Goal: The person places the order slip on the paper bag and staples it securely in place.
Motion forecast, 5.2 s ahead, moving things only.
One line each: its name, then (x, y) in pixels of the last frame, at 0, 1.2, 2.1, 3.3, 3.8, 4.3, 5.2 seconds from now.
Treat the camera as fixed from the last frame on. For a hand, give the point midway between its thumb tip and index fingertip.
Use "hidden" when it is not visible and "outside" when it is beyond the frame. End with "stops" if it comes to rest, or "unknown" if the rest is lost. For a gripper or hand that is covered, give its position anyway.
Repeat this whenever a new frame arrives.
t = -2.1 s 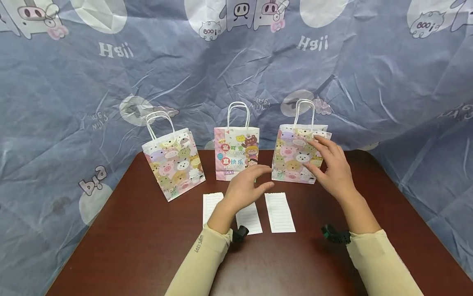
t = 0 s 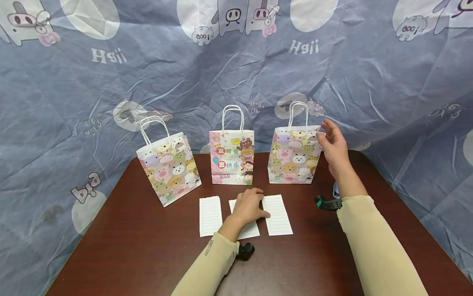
animal-print paper bag: (295, 155) (294, 158) (295, 165) (293, 172) (293, 174) (292, 175) (290, 176)
white lined order slip: (277, 215) (274, 208) (275, 184) (288, 171) (293, 164) (291, 166) (291, 168)
left hand: (273, 207) (273, 202) (272, 180) (284, 167) (289, 160) (289, 158) (288, 147)
right hand: (327, 126) (322, 131) (321, 138) (318, 147) (311, 149) (310, 152) (309, 152)

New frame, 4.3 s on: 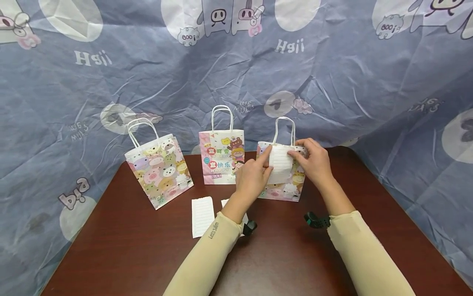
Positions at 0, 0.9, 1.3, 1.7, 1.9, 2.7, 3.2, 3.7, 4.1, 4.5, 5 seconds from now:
left hand: (278, 156) (277, 145) (275, 149) (274, 155) (275, 157) stops
right hand: (298, 149) (297, 149) (296, 151) (295, 155) (295, 155) (296, 156) (295, 156) (295, 155) (310, 145) (328, 150) (336, 160)

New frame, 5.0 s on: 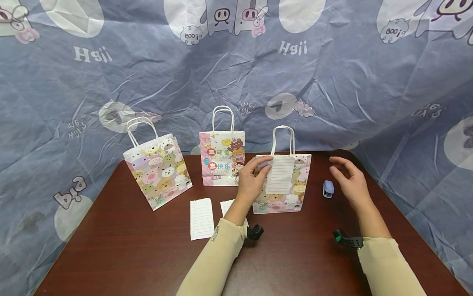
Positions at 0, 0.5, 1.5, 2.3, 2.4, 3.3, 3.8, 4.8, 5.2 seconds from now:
small light blue stapler: (328, 189) (328, 189) (328, 189) (328, 189) (328, 188) (324, 175) (324, 167) (319, 154) (308, 154)
right hand: (338, 164) (336, 176) (334, 184) (333, 185) (333, 184) (330, 174) (331, 165) (325, 154) (312, 156)

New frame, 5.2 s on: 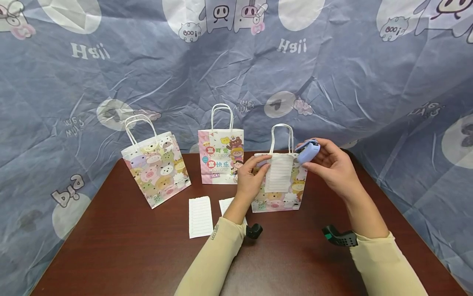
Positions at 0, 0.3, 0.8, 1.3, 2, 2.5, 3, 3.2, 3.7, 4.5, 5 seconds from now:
small light blue stapler: (307, 152) (300, 154) (286, 152) (282, 152) stops
right hand: (311, 155) (302, 155) (290, 153) (288, 154) (284, 154) stops

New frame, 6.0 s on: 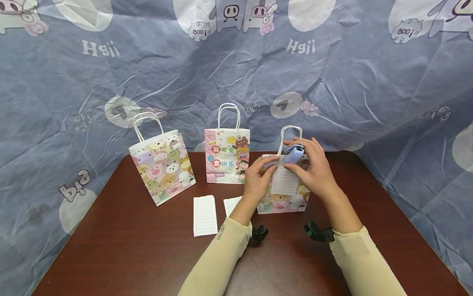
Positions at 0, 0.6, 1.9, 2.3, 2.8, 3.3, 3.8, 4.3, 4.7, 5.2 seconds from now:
animal-print paper bag: (285, 183) (286, 183) (284, 171) (284, 168) (286, 165) stops
white lined order slip: (285, 175) (287, 175) (286, 163) (287, 160) (288, 155) stops
small light blue stapler: (293, 154) (328, 148) (326, 168) (324, 180) (322, 186) (321, 188) stops
left hand: (284, 162) (283, 163) (275, 148) (276, 146) (278, 143) (279, 140) (278, 138) (268, 138) (254, 141) (242, 162)
right hand: (292, 155) (323, 147) (327, 165) (323, 174) (321, 180) stops

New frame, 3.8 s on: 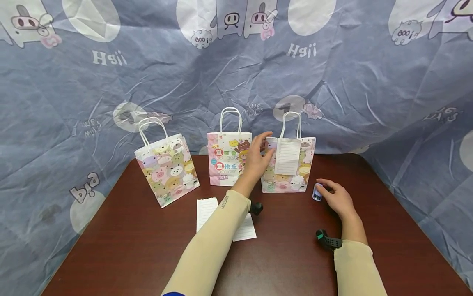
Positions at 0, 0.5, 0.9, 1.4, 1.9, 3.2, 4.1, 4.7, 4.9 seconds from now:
left hand: (279, 141) (269, 140) (254, 143) (244, 165) (241, 183) (234, 201) (236, 209) stops
right hand: (323, 182) (323, 182) (323, 181) (325, 181) (326, 180) (308, 153) (260, 131) (252, 128) (251, 127)

